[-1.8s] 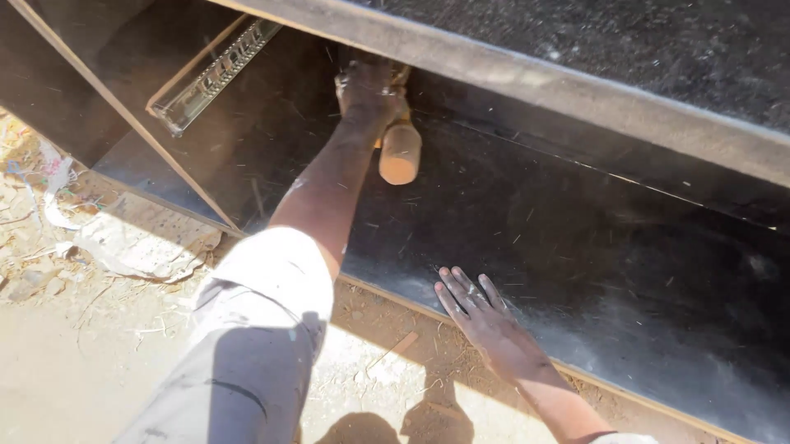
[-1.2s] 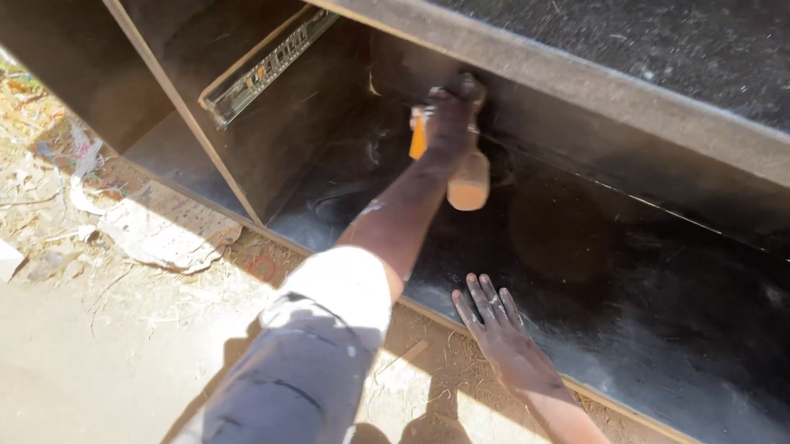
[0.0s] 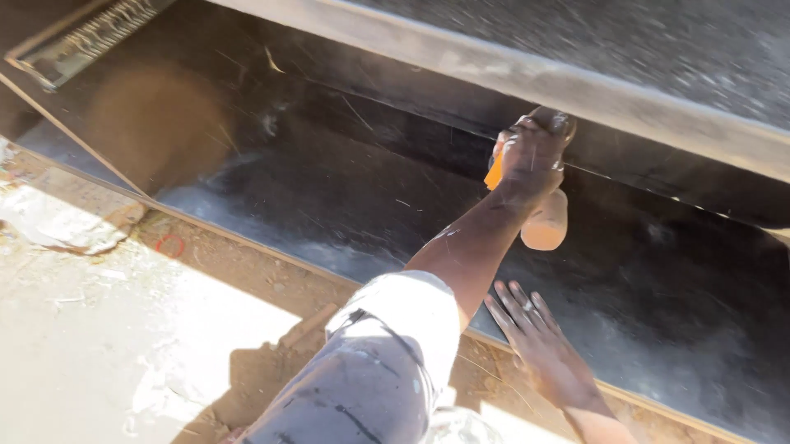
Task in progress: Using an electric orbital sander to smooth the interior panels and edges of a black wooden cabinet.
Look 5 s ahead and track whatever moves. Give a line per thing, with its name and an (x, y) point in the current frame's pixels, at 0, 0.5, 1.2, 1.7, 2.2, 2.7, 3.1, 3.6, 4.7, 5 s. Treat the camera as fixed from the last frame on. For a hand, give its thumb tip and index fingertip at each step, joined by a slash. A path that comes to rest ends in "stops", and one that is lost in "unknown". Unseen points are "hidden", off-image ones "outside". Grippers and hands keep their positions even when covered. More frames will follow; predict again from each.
orange electric orbital sander: (533, 176) (533, 183) (303, 130) (429, 166) (584, 256) (386, 171) (262, 161) (480, 233) (260, 166) (312, 197)
left hand: (540, 164)/(556, 137) (548, 166)/(555, 139) (308, 111)/(299, 61) (437, 155)/(442, 108) (596, 234)/(616, 182) (389, 157)/(364, 133) (273, 147)/(254, 82) (505, 209)/(496, 161) (285, 138)/(270, 92) (342, 165)/(340, 122)
right hand: (522, 354)/(488, 300) (520, 358)/(503, 297) (514, 361)/(499, 295) (522, 360)/(539, 289) (602, 388)/(640, 328) (541, 369)/(530, 318) (506, 354)/(497, 289) (529, 364)/(564, 299) (504, 346)/(486, 286) (495, 350)/(482, 283)

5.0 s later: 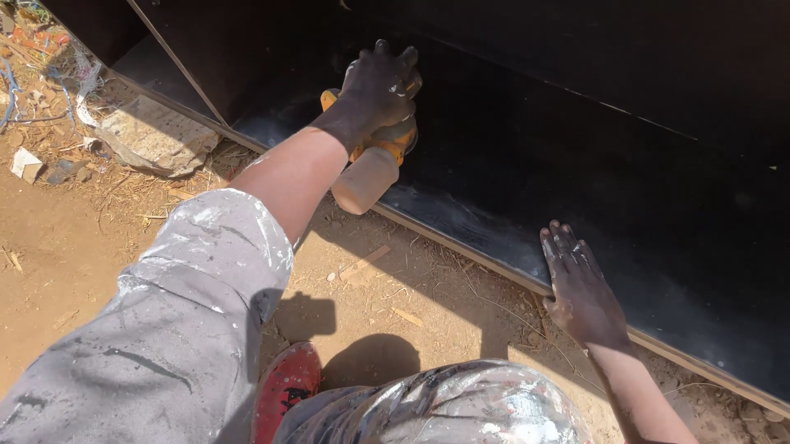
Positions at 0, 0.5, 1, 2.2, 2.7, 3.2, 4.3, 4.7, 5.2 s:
orange electric orbital sander: (378, 132) (416, 150) (434, 177) (419, 139) (356, 115) (365, 106) (452, 91) (432, 110) (431, 107)
left hand: (412, 100)/(413, 55) (454, 134)/(470, 80) (467, 147)/(482, 95) (448, 111)/(459, 63) (386, 91)/(392, 36) (394, 82)/(395, 33) (484, 72)/(495, 17) (465, 95)/(482, 44) (458, 92)/(477, 48)
right hand: (547, 302)/(544, 231) (550, 302)/(550, 232) (546, 300)/(552, 232) (548, 300)/(570, 231) (545, 300)/(567, 233) (540, 299)/(564, 232) stops

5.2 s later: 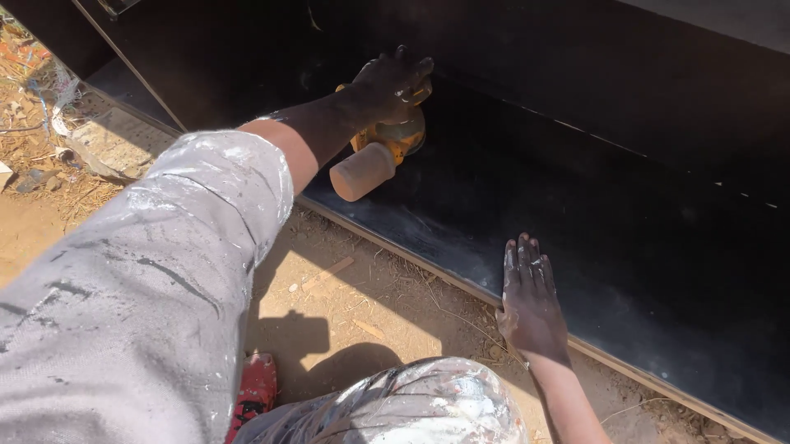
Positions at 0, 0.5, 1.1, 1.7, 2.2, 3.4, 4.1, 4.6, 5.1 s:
orange electric orbital sander: (388, 127) (369, 135) (450, 220) (448, 213) (447, 221) (341, 196) (351, 154) (378, 163) (375, 160)
left hand: (413, 113)/(430, 73) (397, 121)/(410, 72) (474, 193)/(494, 153) (486, 203)/(515, 156) (485, 210)/(516, 159) (366, 176)/(375, 122) (379, 132)/(395, 93) (412, 141)/(433, 95) (410, 140)/(428, 96)
right hand: (496, 308)/(510, 244) (496, 309)/(510, 246) (505, 313)/(532, 249) (535, 324)/(574, 267) (533, 325)/(573, 268) (537, 329)/(572, 269) (423, 275)/(431, 201) (434, 272)/(445, 203) (437, 268)/(445, 204)

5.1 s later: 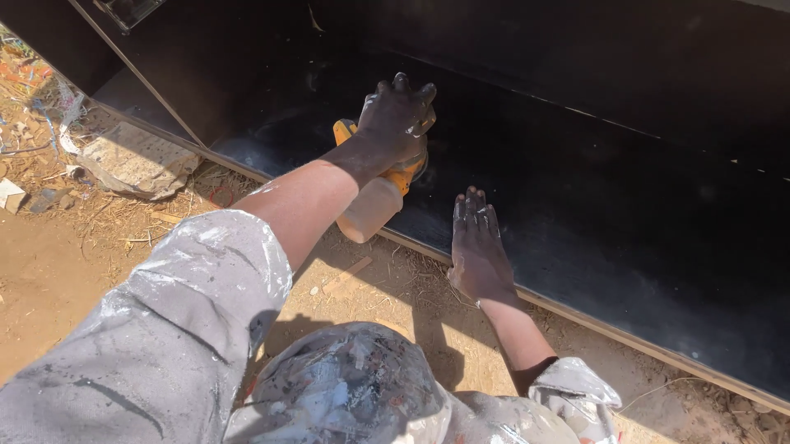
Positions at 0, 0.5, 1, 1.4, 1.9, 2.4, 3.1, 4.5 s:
orange electric orbital sander: (386, 159) (382, 136) (385, 118) (400, 120) (417, 152) (398, 202) (311, 150) (348, 144)
left hand: (420, 136)/(435, 91) (413, 114)/(419, 66) (417, 96)/(426, 49) (432, 98)/(450, 57) (441, 109)/(451, 91) (436, 173)/(447, 132) (330, 115)/(337, 76) (377, 122)/(385, 82)
right hand: (454, 261)/(459, 198) (457, 257)/(458, 197) (448, 259)/(455, 196) (449, 262)/(455, 197) (449, 269)/(463, 192) (447, 272)/(463, 192) (408, 259)/(382, 190) (415, 259)/(398, 191)

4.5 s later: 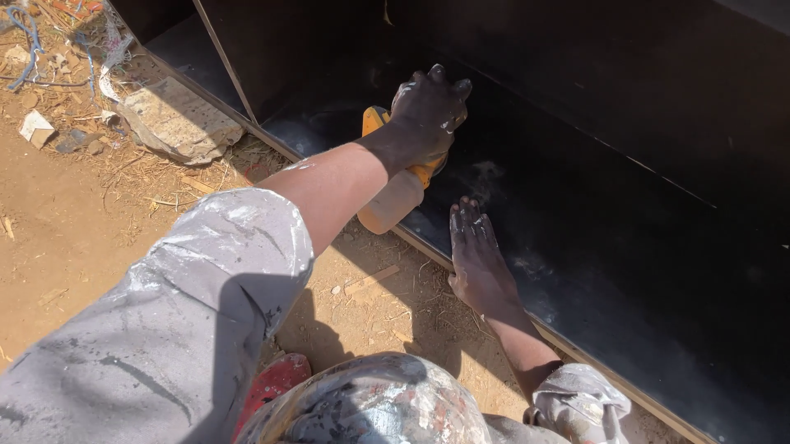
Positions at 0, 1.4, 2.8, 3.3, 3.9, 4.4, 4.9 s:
orange electric orbital sander: (410, 153) (421, 131) (325, 117) (390, 54) (450, 94) (327, 117) (340, 130)
left hand: (445, 138)/(463, 99) (452, 119)/(470, 78) (344, 86)/(327, 44) (411, 14)/outside (479, 90)/(488, 41) (350, 89)/(356, 39) (374, 119)/(378, 59)
right hand: (450, 281)/(452, 212) (446, 279)/(452, 210) (404, 248)/(397, 169) (397, 249)/(381, 169) (426, 283)/(456, 212) (495, 277)/(528, 226) (555, 300)/(601, 271)

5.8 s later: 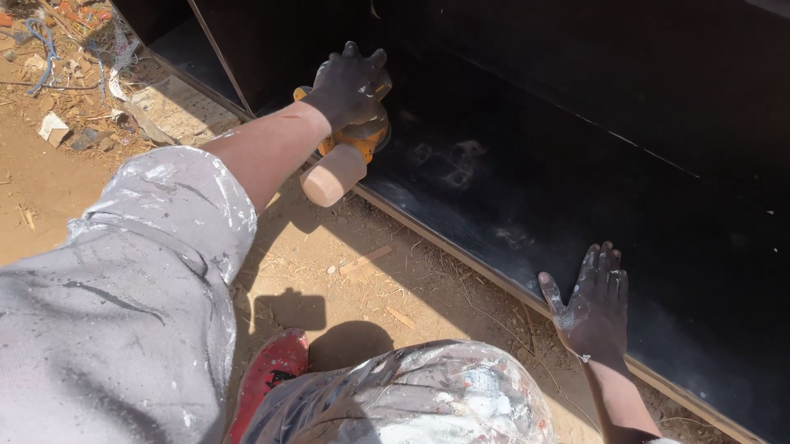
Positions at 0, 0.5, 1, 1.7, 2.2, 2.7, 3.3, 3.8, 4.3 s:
orange electric orbital sander: (349, 127) (356, 128) (395, 120) (409, 117) (433, 89) (574, 177) (695, 242) (692, 245) (710, 217)
left hand: (379, 116)/(381, 60) (389, 118)/(384, 66) (436, 113)/(443, 53) (456, 96)/(449, 82) (473, 69)/(476, 45) (628, 167)/(649, 132) (743, 246)/outside (758, 246)/(773, 211) (778, 222)/(784, 209)
right hand: (541, 278)/(592, 247) (538, 285)/(589, 244) (450, 270)/(470, 204) (462, 272)/(505, 206) (498, 282)/(506, 215) (618, 301)/(675, 283) (695, 347)/(747, 331) (696, 356)/(765, 342) (697, 355)/(760, 342)

